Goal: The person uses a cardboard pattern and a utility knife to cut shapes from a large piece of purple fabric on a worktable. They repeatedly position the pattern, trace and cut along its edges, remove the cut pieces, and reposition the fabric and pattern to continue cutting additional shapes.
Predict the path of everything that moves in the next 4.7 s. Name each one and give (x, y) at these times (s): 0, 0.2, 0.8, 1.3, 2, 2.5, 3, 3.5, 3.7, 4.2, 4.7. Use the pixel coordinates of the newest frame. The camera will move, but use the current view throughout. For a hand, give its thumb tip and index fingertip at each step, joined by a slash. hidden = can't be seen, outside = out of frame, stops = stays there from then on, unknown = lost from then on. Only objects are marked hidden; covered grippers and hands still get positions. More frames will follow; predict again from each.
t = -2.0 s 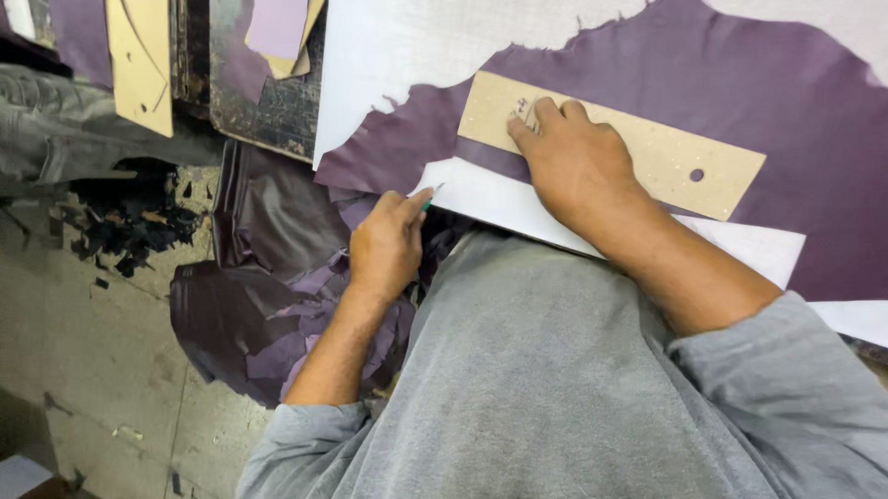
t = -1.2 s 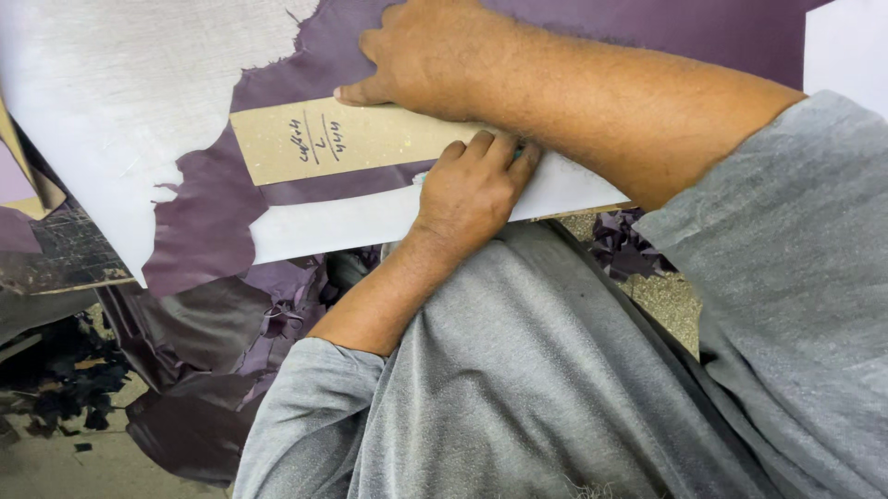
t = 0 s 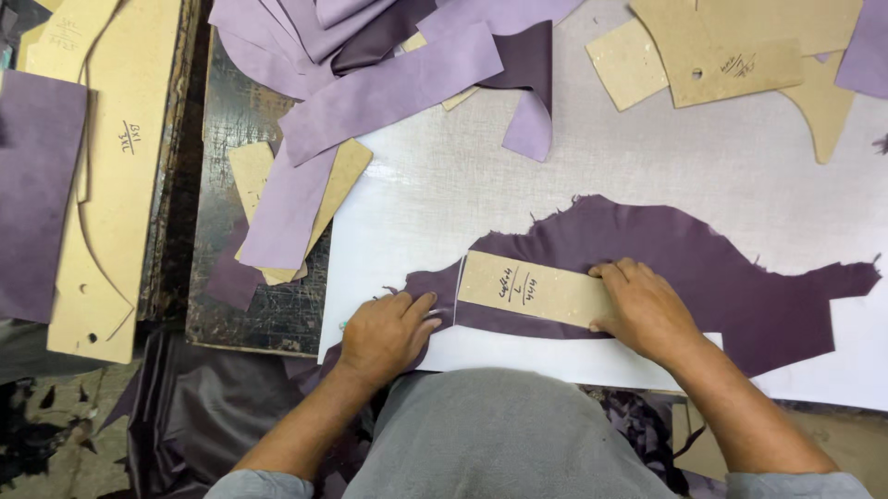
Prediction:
teal utility knife: (347, 326) (351, 324) (353, 327) (352, 331) (318, 337) (341, 332) (384, 325) (420, 296) (493, 279) (498, 251) (410, 318)
long tapered cardboard pattern: (544, 292) (547, 294) (573, 316) (556, 232) hidden hidden (396, 124) stops
large purple fabric piece: (680, 263) (680, 263) (680, 263) (671, 283) (693, 271) (693, 271) (693, 271) (693, 271) (693, 271) (680, 278) (606, 281)
irregular purple fabric offcut: (430, 287) (442, 292) (463, 296) (459, 296) (440, 320) (491, 298) (437, 312) (570, 368) (740, 450) (743, 421) (743, 421)
left hand: (437, 323)/(429, 296) (440, 320)/(431, 295) (437, 321)/(429, 298) (439, 323)/(430, 302) (326, 332)/(311, 306) (346, 329)/(336, 303) (392, 313)/(393, 296) (436, 291)/(434, 271) (513, 282)/(502, 237) (496, 250)/(494, 215) (420, 308)/(385, 286)
right hand: (594, 323)/(594, 270) (599, 328)/(601, 282) (616, 338)/(627, 330) (667, 238)/(644, 225) (455, 279)/(455, 247) (531, 302)/(542, 294) (505, 330)/(498, 302) (651, 402)/(643, 390) (793, 492)/(808, 464) (772, 343)/(792, 349) (702, 332)/(756, 297)

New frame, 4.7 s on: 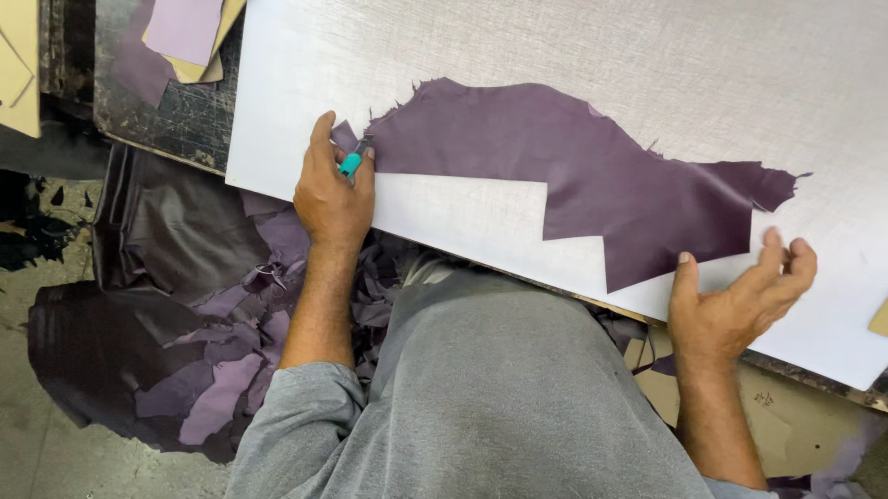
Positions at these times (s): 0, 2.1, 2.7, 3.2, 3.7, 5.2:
teal utility knife: (351, 162) (360, 127) (335, 149) (365, 164) (372, 160) (185, 2)
large purple fabric piece: (583, 166) (467, 119) (582, 169) (604, 193) (625, 187) (625, 187)
left hand: (366, 155)/(326, 115) (347, 126)/(350, 105) (337, 145)/(338, 115) (369, 155)/(371, 134) (377, 149)/(378, 123) outside

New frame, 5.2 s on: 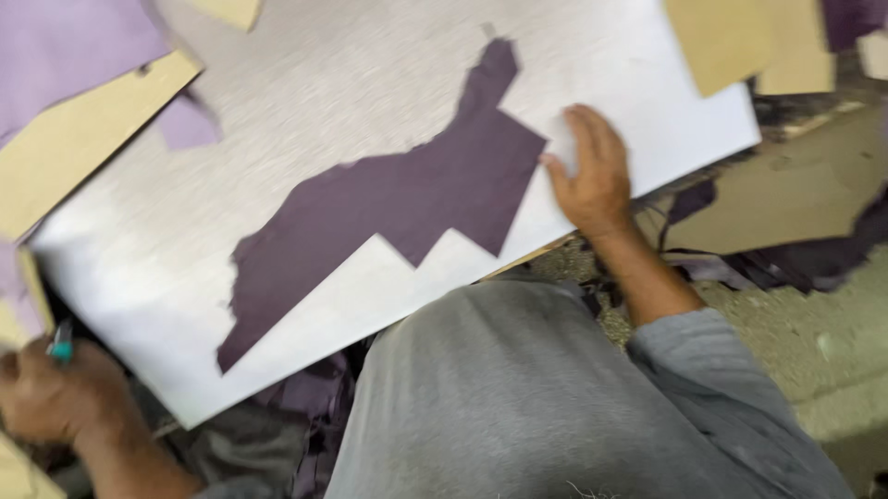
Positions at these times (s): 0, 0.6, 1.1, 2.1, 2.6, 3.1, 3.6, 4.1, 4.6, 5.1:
teal utility knife: (61, 348) (235, 328) (307, 317) (390, 289) (320, 338) (298, 311) (282, 310) (275, 314) (271, 314) (265, 323)
short rectangular cardboard pattern: hidden (222, 242) (322, 227) (434, 148) (386, 264) (333, 229) (325, 234) stops
left hand: (48, 357)/(41, 352) (222, 295)/(216, 304) (308, 310)/(288, 293) (402, 274)/(394, 257) (336, 316)/(333, 309) (296, 304)/(269, 281) (290, 297)/(260, 278) (287, 296)/(254, 279) (288, 297)/(246, 277) (284, 305)/(243, 284)
right hand: (545, 157)/(571, 110) (556, 160)/(576, 122) (461, 198)/(452, 165) (443, 241)/(429, 224) (461, 212)/(448, 189) (408, 203)/(405, 194) (397, 218)/(389, 199) (385, 227)/(374, 204) (383, 226)/(365, 202) (357, 284)/(330, 257)

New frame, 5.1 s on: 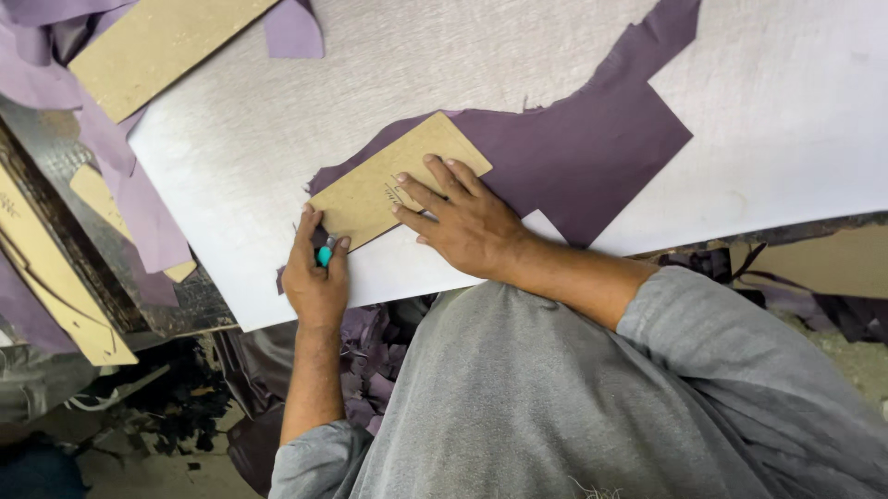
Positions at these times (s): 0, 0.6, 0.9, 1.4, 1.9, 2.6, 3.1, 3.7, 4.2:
teal utility knife: (325, 254) (300, 188) (347, 118) (400, 89) (421, 114) (295, 208) (326, 204) (341, 304) (409, 240)
left hand: (345, 239)/(311, 210) (318, 194)/(307, 172) (433, 157)/(444, 144) (460, 162)/(470, 154) (415, 123)/(416, 111) (292, 219)/(287, 211) (333, 216)/(315, 196) (331, 302)/(340, 290) (469, 199)/(484, 163)
right hand: (422, 239)/(400, 204) (411, 253)/(389, 203) (409, 254)/(392, 205) (409, 258)/(392, 209) (413, 260)/(395, 206) (409, 252)/(400, 195) (390, 225)/(348, 210) (409, 182)/(391, 171) (440, 140)/(387, 143)

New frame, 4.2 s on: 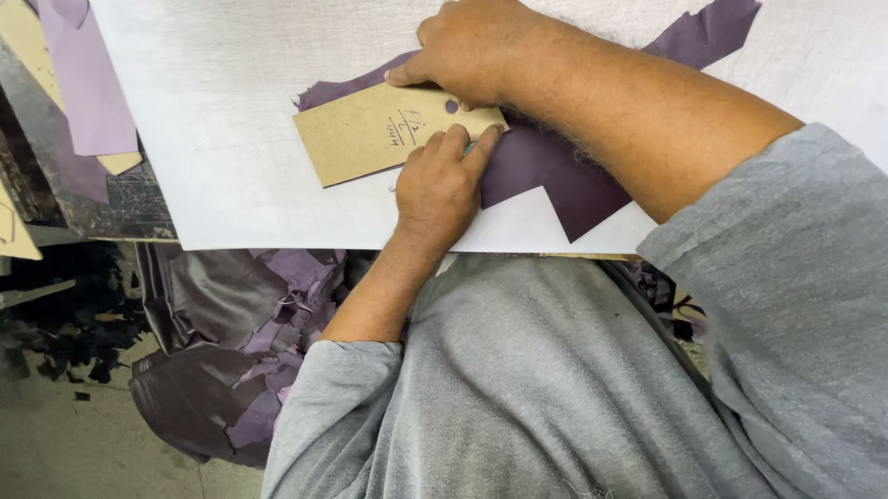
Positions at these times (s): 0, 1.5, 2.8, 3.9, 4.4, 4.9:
teal utility knife: (395, 189) (130, 139) (350, 124) outside outside outside
short rectangular cardboard pattern: (395, 128) (399, 116) outside outside outside (610, 4)
lilac rectangular fabric piece: (94, 90) (101, 55) (416, 122) outside outside outside
left hand: (469, 161)/(494, 126) (144, 135)/(118, 116) (361, 126)/(341, 76) outside outside outside
right hand: (452, 90)/(394, 78) (462, 100)/(471, 17) (637, 46)/(695, 2) (629, 49)/(682, 11) (617, 71)/(663, 38) (626, 70)/(672, 43)

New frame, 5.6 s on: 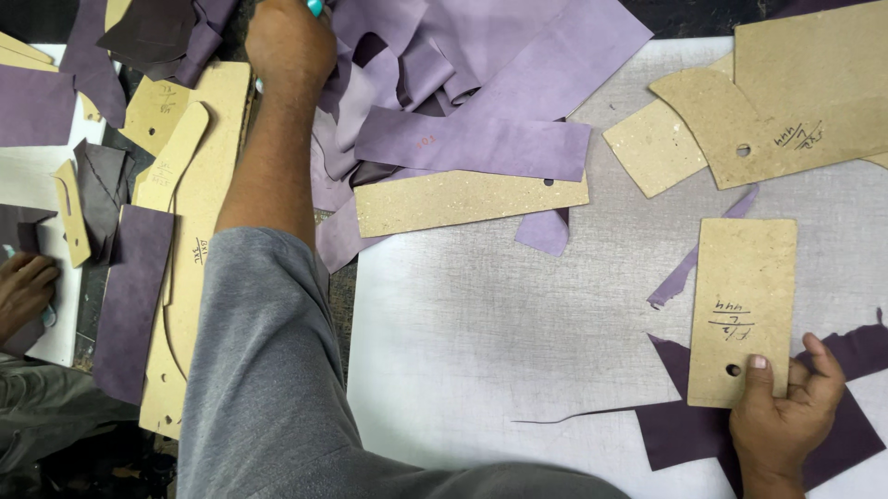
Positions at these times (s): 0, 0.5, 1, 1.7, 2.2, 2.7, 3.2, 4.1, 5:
teal utility knife: (315, 7) (236, 42) (411, 82) (422, 349) outside (545, 451) (527, 431) (626, 409) (459, 392)
large purple fabric piece: (705, 430) (705, 430) (705, 430) (705, 430) (705, 430) (705, 430) (705, 430) (759, 413) (558, 379)
short rectangular cardboard pattern: (742, 312) (744, 311) (743, 309) (775, 308) (584, 470) outside outside hidden hidden
left hand: outside (357, 32)/(325, 21) (427, 104)/(402, 75) (445, 340)/(441, 327) outside/(383, 484) (565, 433)/(558, 421) (548, 407)/(537, 401) (646, 410)/(625, 399) (456, 386)/(453, 374)
right hand: (759, 359)/(802, 345) (760, 359)/(805, 344) (758, 352)/(803, 338) (793, 350)/(829, 328) (637, 459)/(603, 416) outside outside (841, 486)/(875, 451) (542, 439)/(534, 362)

